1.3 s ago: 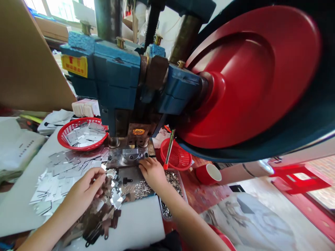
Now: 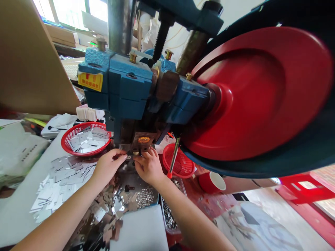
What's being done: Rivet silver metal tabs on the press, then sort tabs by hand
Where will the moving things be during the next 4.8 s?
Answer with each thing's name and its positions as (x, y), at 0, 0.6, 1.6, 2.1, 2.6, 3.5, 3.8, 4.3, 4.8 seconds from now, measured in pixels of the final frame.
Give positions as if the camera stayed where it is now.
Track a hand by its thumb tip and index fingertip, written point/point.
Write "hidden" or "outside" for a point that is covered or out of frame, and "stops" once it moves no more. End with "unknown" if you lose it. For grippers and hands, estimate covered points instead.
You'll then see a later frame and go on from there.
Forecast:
silver metal plate: hidden hidden hidden hidden hidden (110, 181) (113, 179) (120, 177) (133, 155)
left hand: (126, 154)/(126, 153) (131, 154)/(131, 154) (107, 162)/(107, 160) (92, 184)/(93, 182) (98, 183)/(100, 175) (108, 184)/(107, 182) (107, 185)/(107, 183) (112, 177)/(113, 173) (130, 155)/(131, 153)
right hand: (136, 161)/(133, 159) (139, 161)/(135, 157) (175, 171)/(163, 167) (140, 157)/(141, 154) (171, 162)/(169, 160) (140, 175)/(138, 176) (136, 177)/(137, 179) (137, 158)/(135, 158) (139, 155)/(137, 154)

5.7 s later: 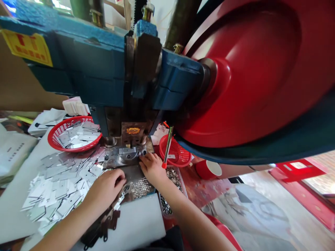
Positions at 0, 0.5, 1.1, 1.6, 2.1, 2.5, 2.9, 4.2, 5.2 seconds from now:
silver metal tab: hidden (121, 157) (123, 150) (123, 150) (124, 150) (121, 151) (125, 149) hidden hidden
left hand: (124, 178)/(123, 180) (117, 160)/(116, 158) (120, 148)/(120, 148) (119, 147)/(119, 147) (118, 149)/(117, 148) (119, 148)/(119, 148) (123, 149)/(123, 147) (76, 178)/(78, 173) (99, 175)/(99, 169)
right hand: (141, 161)/(139, 157) (135, 150)/(133, 151) (127, 156)/(126, 151) (129, 155)/(127, 150) (133, 150)/(131, 151) (129, 156)/(126, 150) (131, 156)/(128, 150) (167, 161)/(157, 151) (133, 181)/(131, 183)

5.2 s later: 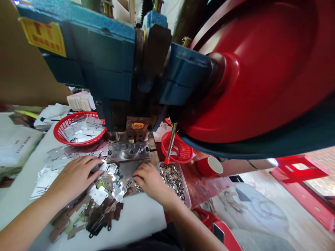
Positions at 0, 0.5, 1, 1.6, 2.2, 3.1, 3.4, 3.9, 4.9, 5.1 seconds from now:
silver metal plate: hidden hidden hidden (101, 167) (112, 167) (122, 169) (127, 170) (131, 144) stops
left hand: (102, 169)/(102, 163) (99, 166)/(100, 162) (102, 164)/(101, 164) (96, 172)/(98, 164) (108, 166)/(108, 170) (115, 160)/(117, 163) (120, 164)/(122, 165) (127, 145)/(127, 144) (124, 185)/(123, 181) (123, 181)/(120, 180)
right hand: (136, 175)/(133, 177) (136, 174)/(133, 177) (132, 143)/(130, 140) (105, 170)/(109, 166) (117, 167)/(117, 168) (129, 157)/(121, 166) (134, 160)/(126, 166) (136, 146)/(133, 144) (144, 167)/(140, 168) (143, 163)/(140, 164)

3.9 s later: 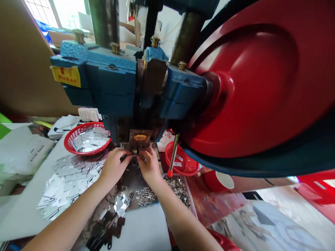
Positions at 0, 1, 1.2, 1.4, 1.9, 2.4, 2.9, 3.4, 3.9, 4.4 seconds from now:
silver metal tab: hidden hidden hidden hidden (127, 188) (128, 156) (133, 154) (132, 153) hidden hidden
left hand: (131, 155)/(131, 154) (126, 197)/(126, 193) (125, 193)/(123, 192) (126, 188)/(123, 192) (124, 186)/(129, 184) (123, 159)/(124, 158) (129, 153)/(130, 152) (129, 153)/(130, 151) (104, 163)/(105, 160) (78, 185)/(82, 180)
right hand: (139, 156)/(136, 154) (147, 179)/(143, 179) (146, 174)/(143, 175) (143, 170)/(142, 168) (145, 162)/(143, 164) (135, 159)/(133, 157) (139, 161)/(135, 157) (133, 161)/(133, 157) (173, 170)/(162, 164) (140, 157)/(142, 153)

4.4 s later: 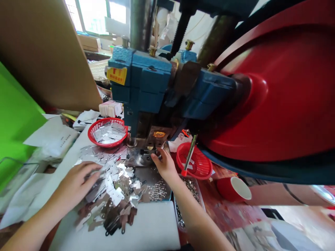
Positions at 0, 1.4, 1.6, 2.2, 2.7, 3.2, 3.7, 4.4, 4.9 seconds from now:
silver metal plate: hidden (129, 178) (129, 176) (145, 160) (149, 149) (148, 152) stops
silver metal tab: hidden hidden hidden hidden hidden hidden hidden (129, 171) (143, 152)
left hand: (99, 172)/(101, 168) (125, 174)/(124, 171) (124, 173)/(122, 171) (141, 157)/(141, 156) (145, 149)/(147, 146) (132, 170)/(134, 172) (135, 180)/(138, 181) (127, 174)/(127, 173) (139, 152)/(138, 152)
right hand: (153, 154)/(155, 150) (161, 182)/(158, 185) (159, 176)/(157, 179) (149, 150)/(148, 149) (153, 151)/(152, 148) (161, 164)/(157, 163) (156, 171)/(152, 172) (158, 161)/(155, 163) (150, 151)/(148, 147)

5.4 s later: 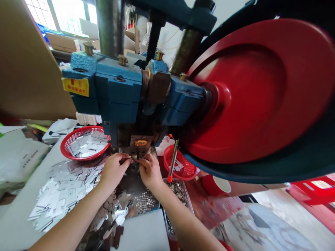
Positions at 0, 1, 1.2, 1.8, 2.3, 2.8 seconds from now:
left hand: (130, 158)/(130, 157) (117, 158)/(117, 156) (104, 168)/(105, 164) (85, 195)/(90, 186) (94, 199)/(94, 189) (97, 202)/(98, 186)
right hand: (143, 164)/(134, 161) (164, 165)/(158, 163) unknown

